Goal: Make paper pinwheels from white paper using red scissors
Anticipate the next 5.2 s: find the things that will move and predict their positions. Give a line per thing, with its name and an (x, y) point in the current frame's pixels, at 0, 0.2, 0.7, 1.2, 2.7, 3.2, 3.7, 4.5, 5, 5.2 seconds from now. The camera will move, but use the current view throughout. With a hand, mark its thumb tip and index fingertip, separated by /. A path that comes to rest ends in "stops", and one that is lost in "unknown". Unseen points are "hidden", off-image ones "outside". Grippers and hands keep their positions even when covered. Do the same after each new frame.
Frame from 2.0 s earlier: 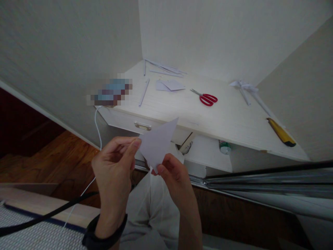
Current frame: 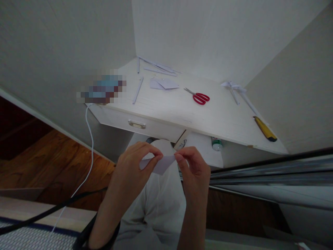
folded white paper triangle: (162, 164) (162, 173) (173, 166) (190, 157) (145, 135) (151, 138) (158, 141) (178, 143) (178, 143) (171, 150)
red-handled scissors: (197, 97) (197, 97) (197, 97) (197, 97) (196, 89) (188, 110) (202, 108) (205, 131) (204, 132) (196, 139)
left hand: (159, 155)/(160, 159) (166, 158)/(167, 161) (160, 159)/(161, 163) (155, 155)/(155, 156) (149, 144)/(145, 147) unknown
right hand: (176, 154)/(176, 158) (172, 156)/(173, 163) (194, 152)/(195, 157) (225, 147)/(222, 153) (196, 88)/(198, 86) (186, 119)/(187, 122) (204, 128)/(195, 123) (185, 146)/(197, 143) (185, 150)/(197, 145) (180, 157)/(190, 149)

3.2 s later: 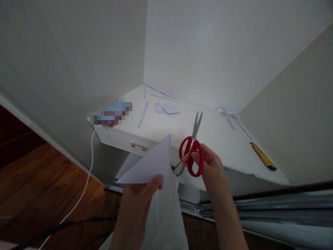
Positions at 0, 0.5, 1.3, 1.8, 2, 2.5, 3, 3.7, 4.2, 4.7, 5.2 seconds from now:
folded white paper triangle: (156, 167) (163, 170) (183, 175) (182, 173) (175, 181) (165, 187) (161, 179) (158, 177) (158, 180) (161, 185) (165, 190)
red-handled scissors: (194, 144) (207, 150) (209, 166) (209, 167) (201, 172) (193, 179) (199, 191) (194, 198) (206, 206) (203, 212) (196, 222)
right hand: (190, 150)/(190, 152) (210, 165)/(200, 156) (190, 178)/(202, 175) (189, 183)/(201, 177) (185, 190)/(195, 181) (209, 186)/(190, 180) (191, 198)/(199, 196) (188, 206)/(197, 193) (208, 211)/(199, 193) (211, 234)/(187, 200) outside/(185, 228)

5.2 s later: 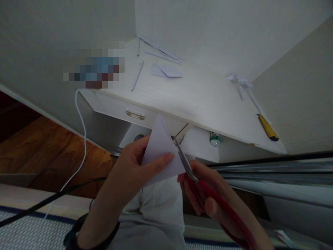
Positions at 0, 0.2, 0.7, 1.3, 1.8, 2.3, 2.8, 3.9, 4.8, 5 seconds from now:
folded white paper triangle: (161, 153) (161, 152) (157, 150) (155, 149) (155, 149) (155, 149) (155, 149) (156, 154) (158, 163) (158, 164)
left hand: (173, 154)/(171, 151) (173, 153)/(169, 151) (170, 150)/(166, 148) (170, 150)/(165, 147) (170, 150)/(164, 147) (169, 149)/(163, 148) (170, 149)/(164, 147) (167, 148)/(165, 152) (168, 154)/(164, 159) (168, 155)/(164, 161)
right hand: (204, 211)/(181, 186) (204, 212)/(181, 186) (200, 208)/(179, 188) (196, 205)/(179, 189) (191, 199)/(178, 188) (187, 196)/(180, 189) (182, 195)/(180, 189) (188, 197)/(180, 192) (178, 192)/(181, 193) (180, 193)/(180, 195)

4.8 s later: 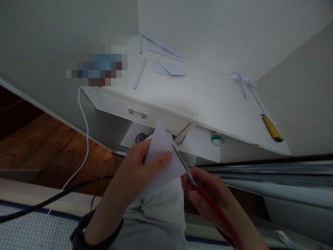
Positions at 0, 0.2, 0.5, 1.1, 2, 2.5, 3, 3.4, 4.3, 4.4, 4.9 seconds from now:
folded white paper triangle: (162, 162) (162, 163) (162, 164) (163, 165) (162, 158) (163, 160) (164, 162) (166, 165) (174, 173) stops
red-handled scissors: (197, 186) (196, 187) (196, 188) (195, 188) (202, 186) (212, 174) (207, 200) (198, 196) (197, 185) stops
left hand: (172, 153)/(168, 158) (172, 155)/(167, 160) (173, 154)/(168, 159) (174, 154)/(169, 160) (175, 156)/(169, 156) (177, 158)/(171, 160) (177, 158)/(170, 161) (177, 162)/(169, 166) (180, 155)/(176, 170) (180, 155)/(175, 170) (179, 155)/(173, 170)
right hand: (182, 192)/(184, 193) (184, 193)/(184, 195) (184, 193)/(184, 197) (183, 199)/(181, 194) (194, 195)/(191, 176) (224, 177)/(193, 162) (207, 227)/(178, 187) (190, 206)/(178, 183) (188, 190)/(178, 177) (188, 190)/(178, 177) (182, 185)/(177, 178)

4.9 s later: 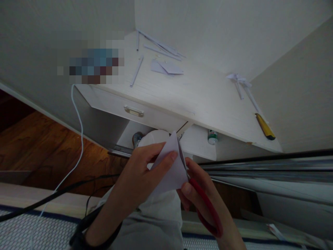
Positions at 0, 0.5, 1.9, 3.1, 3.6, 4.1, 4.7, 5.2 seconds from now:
folded white paper triangle: (170, 172) (168, 172) (168, 173) (169, 179) (168, 180) (168, 181) (167, 182) (164, 183)
right hand: (178, 182)/(173, 176) (177, 183)/(170, 179) (174, 182)/(171, 180) (176, 182)/(169, 176) (175, 180)/(169, 176) (173, 181)/(169, 176) (173, 182)/(169, 180) (172, 182)/(168, 182)

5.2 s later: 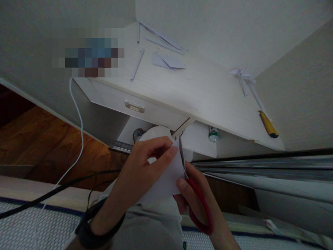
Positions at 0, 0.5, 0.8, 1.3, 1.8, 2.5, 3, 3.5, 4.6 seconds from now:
folded white paper triangle: (166, 179) (164, 181) (161, 184) (161, 184) (193, 117) (184, 89) (151, 142) (151, 145) (174, 133)
red-handled scissors: (189, 181) (186, 181) (186, 181) (186, 181) (230, 112) (212, 84) (212, 96) (227, 94) (227, 94)
left hand: (176, 148)/(168, 164) (174, 149)/(168, 164) (172, 148)/(166, 164) (173, 148)/(166, 164) (208, 83)/(197, 96) (187, 47)/(175, 70) (139, 104)/(138, 120) (144, 118)/(147, 124) unknown
right hand: (174, 178)/(170, 179) (172, 177)/(171, 186) (171, 179)/(169, 178) (169, 178)/(170, 181) (203, 112)/(199, 127) (203, 86)/(205, 86) (206, 94)/(208, 91) (167, 142)/(170, 156) (184, 150)/(195, 162)

